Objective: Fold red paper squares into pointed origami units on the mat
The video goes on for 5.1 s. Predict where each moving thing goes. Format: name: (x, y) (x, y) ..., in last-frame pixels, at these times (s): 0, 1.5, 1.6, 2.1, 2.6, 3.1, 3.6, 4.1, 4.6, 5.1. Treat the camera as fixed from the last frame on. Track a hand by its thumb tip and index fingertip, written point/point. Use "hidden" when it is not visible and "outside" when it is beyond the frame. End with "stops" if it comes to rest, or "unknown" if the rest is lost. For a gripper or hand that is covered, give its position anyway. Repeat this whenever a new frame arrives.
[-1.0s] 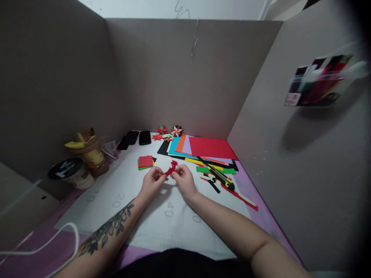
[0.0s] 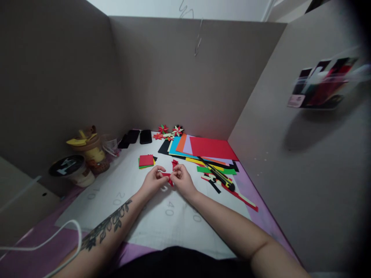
left hand: (169, 177)/(165, 172) (167, 173)/(167, 170) (167, 173)/(167, 171) (169, 178)/(172, 174) (165, 173)/(167, 175) (165, 174)/(168, 174) (167, 175)/(171, 174) (168, 176)/(173, 177) stops
right hand: (171, 175)/(175, 170) (175, 176)/(173, 169) (177, 175)/(175, 167) (177, 171)/(177, 179) (175, 169)/(175, 171) (175, 171)/(176, 171) (173, 175)/(173, 174) (174, 174)/(174, 177) (174, 177)/(172, 181) (174, 177)/(172, 177)

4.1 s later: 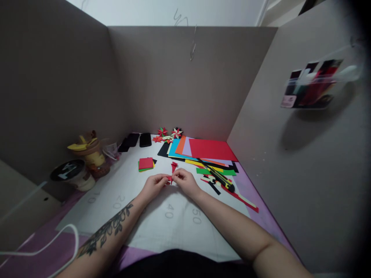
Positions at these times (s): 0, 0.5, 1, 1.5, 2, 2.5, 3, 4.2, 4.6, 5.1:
folded red origami unit: (170, 179) (170, 182) (170, 182) (170, 180) (169, 181) (171, 183) (169, 186) (176, 182) (181, 167) (182, 169)
left hand: (168, 178)/(172, 179) (169, 180)/(170, 181) (169, 180)/(171, 181) (168, 178)/(168, 181) (170, 182)/(167, 175) (169, 181)/(169, 179) (168, 181)/(169, 186) (159, 173)/(161, 172) (149, 169)/(151, 168) (141, 170)/(143, 169)
right hand: (173, 177)/(173, 179) (173, 180)/(172, 183) (174, 179)/(172, 179) (173, 179)/(172, 175) (173, 177)/(175, 175) (173, 179)/(174, 177) (172, 181)/(171, 175) (179, 176)/(179, 173) (187, 166)/(183, 166) (185, 171)/(181, 170)

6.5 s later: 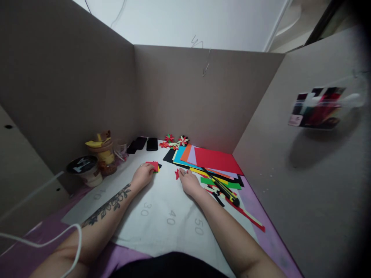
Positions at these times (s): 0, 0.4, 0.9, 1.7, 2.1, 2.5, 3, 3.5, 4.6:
red paper square: (152, 165) (152, 165) (151, 166) (152, 166) (153, 166) (154, 167) (154, 166) (151, 166) (173, 175)
left hand: (153, 170)/(156, 171) (152, 172)/(155, 172) (154, 174)/(157, 174) (154, 172)/(153, 173) (155, 170)/(153, 173) (152, 171)/(154, 172) (153, 170)/(154, 169) (149, 165)/(150, 169) (171, 182)/(169, 183)
right hand: (185, 180)/(178, 171) (188, 181)/(179, 169) (180, 184)/(174, 175) (173, 189)/(168, 183) (171, 193)/(166, 191) (166, 183)/(162, 177) (155, 179)/(155, 169) (152, 180)/(150, 170) (171, 187)/(169, 180)

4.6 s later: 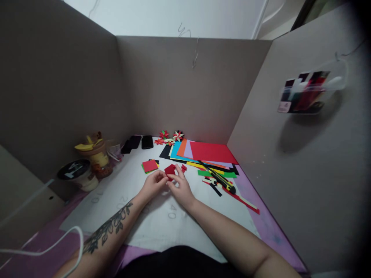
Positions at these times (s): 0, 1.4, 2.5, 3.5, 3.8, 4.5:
red paper square: (170, 171) (168, 177) (165, 182) (168, 179) stops
left hand: (168, 178)/(166, 179) (170, 182)/(172, 174) (161, 179)/(161, 175) (165, 180)/(165, 176) (168, 182)/(168, 183) (167, 180)/(166, 184)
right hand: (169, 183)/(166, 176) (172, 181)/(169, 182) (180, 179)/(174, 175) (175, 178)/(175, 179) stops

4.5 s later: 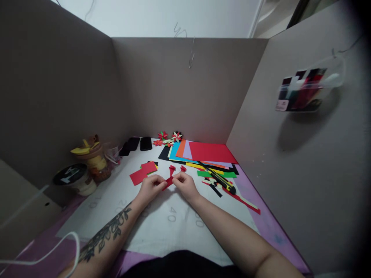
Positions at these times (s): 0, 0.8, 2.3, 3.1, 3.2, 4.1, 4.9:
left hand: (166, 182)/(165, 186) (168, 182)/(166, 184) (167, 184)/(164, 186) (165, 178)/(161, 181) (164, 178)/(160, 181) (165, 184)/(168, 186) (169, 185)/(168, 178)
right hand: (174, 180)/(174, 181) (172, 179)/(173, 181) (173, 181)/(175, 180) (177, 176)/(181, 174) (177, 176)/(181, 174) (176, 178)/(178, 174) (170, 183)/(173, 186)

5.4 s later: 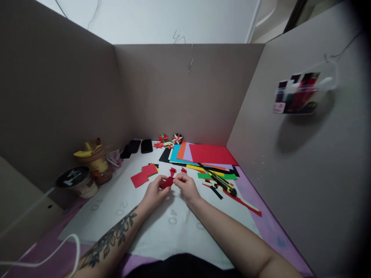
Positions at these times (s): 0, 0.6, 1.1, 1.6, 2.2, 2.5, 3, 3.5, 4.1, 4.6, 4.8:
left hand: (169, 187)/(169, 181) (169, 186)/(167, 178) (169, 186)/(166, 175) (169, 186)/(168, 179) (166, 187)/(165, 180) (165, 187)/(166, 181) (165, 185)/(167, 183) (165, 184)/(168, 182) (167, 195)/(174, 197) stops
right hand: (175, 179)/(176, 182) (170, 185)/(174, 188) (173, 182)/(176, 185) (173, 181)/(175, 184) (177, 179)/(176, 178) (175, 181)/(174, 179) (176, 184)/(173, 182) (173, 188)/(169, 188) (177, 192)/(173, 194) (176, 187)/(175, 189) (176, 187)/(175, 189)

